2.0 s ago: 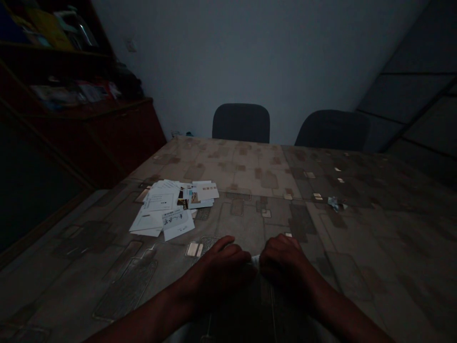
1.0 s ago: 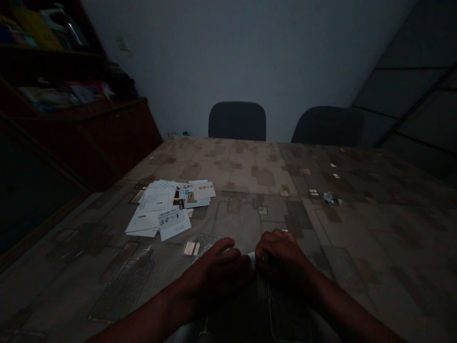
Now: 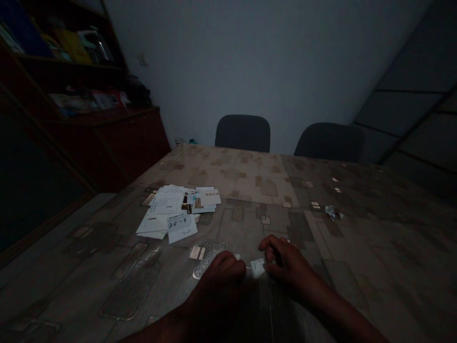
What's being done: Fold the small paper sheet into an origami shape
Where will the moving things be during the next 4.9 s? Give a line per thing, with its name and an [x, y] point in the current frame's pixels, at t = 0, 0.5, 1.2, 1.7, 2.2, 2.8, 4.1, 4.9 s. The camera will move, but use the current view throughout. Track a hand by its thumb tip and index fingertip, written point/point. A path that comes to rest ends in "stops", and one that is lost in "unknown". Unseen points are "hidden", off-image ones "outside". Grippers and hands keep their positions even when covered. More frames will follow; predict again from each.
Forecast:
left hand: [248, 285]/[247, 291] [249, 281]/[249, 287] [249, 265]/[244, 273] [244, 272]/[237, 284] [245, 274]/[238, 282] [245, 274]/[237, 283] [242, 277]/[237, 286] [246, 280]/[241, 289]
right hand: [273, 268]/[262, 256] [265, 270]/[260, 263] [254, 263]/[258, 266] [263, 273]/[267, 281] [268, 279]/[263, 276] [265, 274]/[264, 277] [267, 267]/[264, 267] [268, 273]/[267, 279]

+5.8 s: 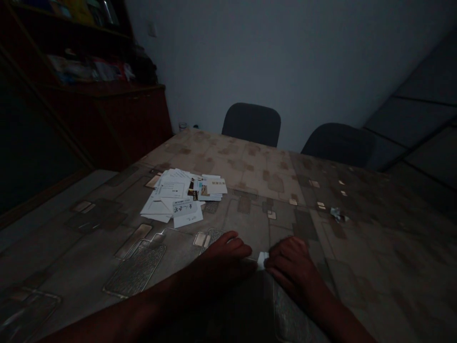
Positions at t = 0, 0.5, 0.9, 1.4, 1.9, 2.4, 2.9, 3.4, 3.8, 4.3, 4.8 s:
small white paper sheet: [263, 260] [263, 253] [262, 253] stops
left hand: [247, 267]/[248, 272] [250, 264]/[254, 262] [250, 263]/[254, 259] [247, 262]/[255, 260] [248, 260]/[258, 258] [248, 267]/[260, 261] [249, 264]/[260, 261] [242, 253]/[257, 257] [245, 256]/[256, 255] [247, 258]/[254, 256] [247, 261]/[260, 257]
right hand: [267, 265]/[268, 270] [268, 260]/[267, 263] [269, 256]/[269, 260] [269, 253]/[268, 257] [268, 251]/[268, 256] [267, 251]/[269, 256] [270, 255]/[268, 256] [269, 250]/[270, 257] stops

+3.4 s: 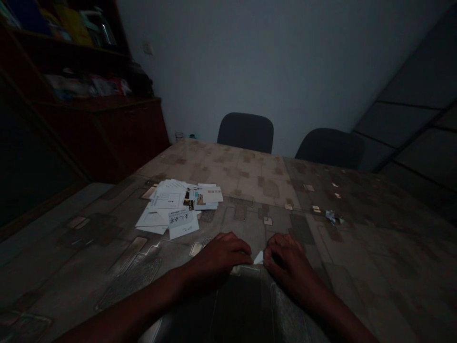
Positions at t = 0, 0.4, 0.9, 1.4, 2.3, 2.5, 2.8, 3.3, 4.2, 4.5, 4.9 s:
small white paper sheet: [259, 258] [259, 258] [259, 258] [258, 257] [260, 255] [260, 256] [260, 256] [258, 256] [263, 245] [263, 249] [262, 258]
left hand: [240, 261]/[254, 265] [243, 264]/[254, 263] [244, 266]/[252, 264] [245, 270]/[258, 265] [244, 267]/[260, 265] [243, 267]/[257, 265] [241, 269]/[256, 265] [243, 261]/[254, 260] [264, 255]/[254, 265] [267, 264]/[262, 276] [258, 250]/[256, 240]
right hand: [266, 257]/[268, 265] [266, 257]/[268, 265] [267, 256]/[268, 263] [267, 257]/[267, 262] [264, 258]/[265, 249] [265, 258]/[265, 249] [265, 260]/[264, 252] [266, 259]/[264, 254] [269, 247]/[270, 257] [269, 244]/[271, 255] [264, 251]/[268, 261]

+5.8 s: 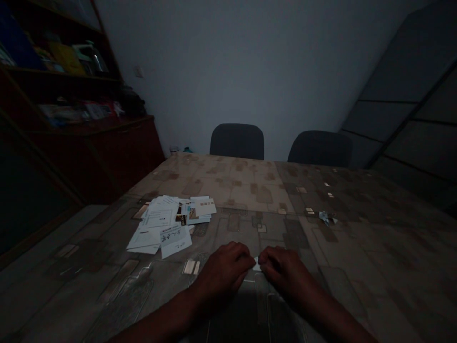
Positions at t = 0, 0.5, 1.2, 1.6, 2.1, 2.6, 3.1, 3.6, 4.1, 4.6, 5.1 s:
left hand: [245, 268]/[253, 268] [249, 273]/[251, 265] [251, 269]/[246, 267] [250, 268]/[246, 270] [250, 265]/[246, 269] [246, 262]/[247, 264] [246, 262]/[247, 263] [245, 262]/[246, 263] [245, 262]/[246, 262] [235, 274]/[246, 267] [240, 265]/[247, 261]
right hand: [266, 267]/[261, 268] [259, 265]/[257, 266] [261, 272]/[260, 274] [267, 263]/[265, 270] [263, 273]/[260, 274] [261, 270]/[261, 273] [265, 268]/[264, 272] [272, 301]/[256, 281] [269, 297]/[253, 271] stops

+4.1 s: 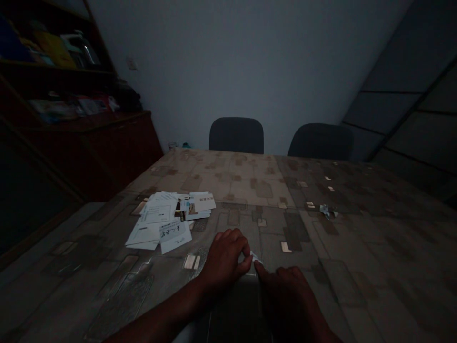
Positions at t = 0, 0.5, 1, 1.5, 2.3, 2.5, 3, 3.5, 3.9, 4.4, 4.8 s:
small white paper sheet: [255, 257] [252, 257] [251, 256] [254, 268] [252, 270] [252, 269] [259, 251] [258, 254] stops
left hand: [246, 256]/[247, 256] [235, 268]/[246, 261] [240, 259]/[247, 255] [243, 267]/[245, 271] [242, 271]/[245, 275] [242, 271]/[245, 275] [256, 256]/[256, 252] [259, 257]/[258, 263] [262, 259]/[256, 266] [261, 264]/[257, 265] [261, 265]/[258, 266]
right hand: [270, 290]/[254, 265] [269, 291]/[254, 267] [268, 288]/[254, 267] [269, 271]/[260, 272] [262, 273]/[257, 268] [263, 273]/[257, 271] [264, 251]/[268, 261] [262, 257]/[268, 268] [257, 259]/[264, 263] [261, 254]/[266, 259] [258, 254]/[263, 261]

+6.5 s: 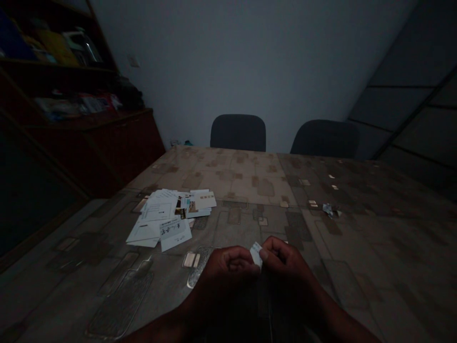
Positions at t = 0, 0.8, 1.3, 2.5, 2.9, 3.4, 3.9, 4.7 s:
left hand: [263, 270]/[253, 276] [259, 267]/[246, 277] [249, 261]/[252, 268] [248, 264]/[249, 273] [257, 260]/[249, 269] [254, 255]/[244, 264] [256, 259]/[246, 269] [256, 263]/[248, 272]
right hand: [257, 251]/[265, 262] [258, 257]/[263, 265] [260, 258]/[259, 261] [262, 253]/[264, 258] [260, 252]/[261, 259] [262, 259]/[254, 239] [263, 259]/[263, 260] [257, 260]/[263, 259]

